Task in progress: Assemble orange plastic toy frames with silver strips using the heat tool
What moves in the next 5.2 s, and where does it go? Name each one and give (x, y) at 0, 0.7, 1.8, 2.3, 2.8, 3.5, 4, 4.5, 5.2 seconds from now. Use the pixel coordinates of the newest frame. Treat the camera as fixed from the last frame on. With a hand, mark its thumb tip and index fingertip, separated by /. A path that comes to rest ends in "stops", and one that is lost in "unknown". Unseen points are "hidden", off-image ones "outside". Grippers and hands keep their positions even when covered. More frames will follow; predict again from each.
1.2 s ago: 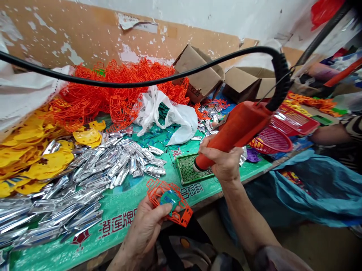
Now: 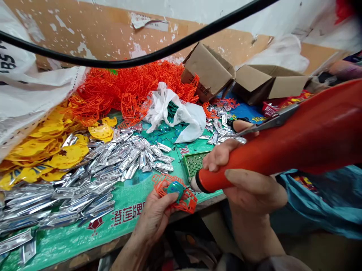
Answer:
orange corded electric tool: (283, 147) (271, 145) (280, 143) (259, 129) (253, 132) (266, 131) (264, 157) (258, 154) (262, 155)
right hand: (224, 172)/(243, 137) (210, 170)/(225, 132) (213, 168)/(220, 156) (219, 144)/(225, 144) (215, 146)/(222, 146) (222, 144)/(230, 142) (220, 181)/(235, 154) (211, 178)/(222, 140) (212, 180)/(222, 136)

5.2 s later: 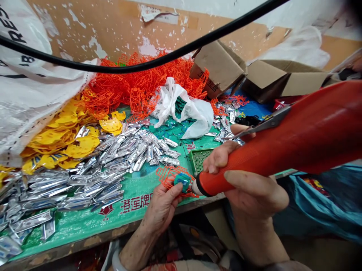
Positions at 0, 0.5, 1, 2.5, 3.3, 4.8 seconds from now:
orange corded electric tool: (283, 147) (284, 143) (283, 144) (280, 147) hidden (255, 89)
orange toy frame with teal insert: (180, 182) (181, 184) (181, 184) (182, 185) (182, 187) (199, 181)
left hand: (185, 182)/(185, 177) (186, 184)/(186, 179) (185, 183)/(187, 178) (187, 181)/(186, 179) (186, 182)/(187, 179) (202, 171)/(198, 171)
right hand: (226, 171)/(237, 129) (230, 169)/(240, 140) (228, 169)/(236, 137) (223, 173)/(220, 158) unknown

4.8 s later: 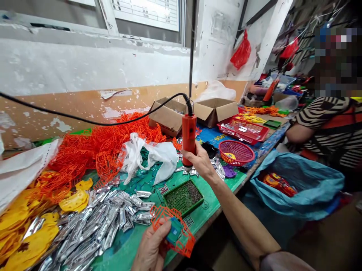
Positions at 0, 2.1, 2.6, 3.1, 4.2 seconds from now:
orange corded electric tool: (189, 138) (189, 129) stops
orange toy frame with teal insert: (174, 231) hidden hidden (204, 256) outside
silver strip: hidden hidden hidden (230, 259) (194, 262)

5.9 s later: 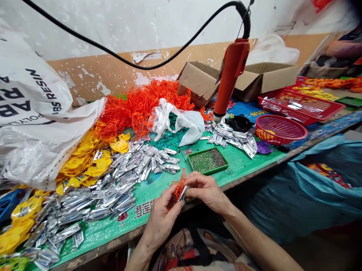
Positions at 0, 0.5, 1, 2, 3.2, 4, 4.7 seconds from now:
orange toy frame with teal insert: (179, 188) (182, 186) (188, 190) (196, 194) (198, 193) (193, 190) (192, 189)
silver strip: (183, 193) (188, 203) (194, 206) hidden hidden (197, 204) (198, 203)
left hand: (182, 201)/(182, 185) (180, 204)/(188, 193) (182, 210)/(194, 201) (190, 216)/(204, 207) (194, 214)/(205, 209) (184, 206)/(189, 206) (186, 204)/(194, 203)
right hand: (185, 195)/(184, 189) (192, 207)/(193, 203) (195, 209)/(192, 205) (203, 215)/(204, 211) (207, 213)/(205, 210) (209, 202)/(202, 199) (208, 200)/(202, 198)

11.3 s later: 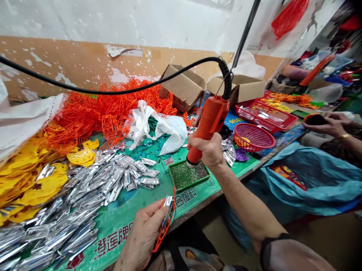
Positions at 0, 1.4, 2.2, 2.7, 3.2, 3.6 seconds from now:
orange corded electric tool: (207, 129) (208, 131) (219, 134) (220, 136) (216, 144) (227, 124)
orange toy frame with teal insert: (166, 221) (168, 220) (167, 222) (169, 222) (168, 223) (155, 219)
silver strip: (167, 206) (169, 206) (170, 206) (172, 207) (169, 210) (154, 207)
left hand: (174, 204)/(178, 201) (174, 204)/(179, 201) (177, 203)/(183, 207) (178, 203)/(183, 205) (176, 206)/(180, 202) (159, 203)/(161, 204)
right hand: (188, 140)/(193, 134) (188, 141)/(193, 138) (179, 170)/(182, 153) (177, 172)/(181, 162) (169, 181)/(181, 183) (192, 147)/(197, 147)

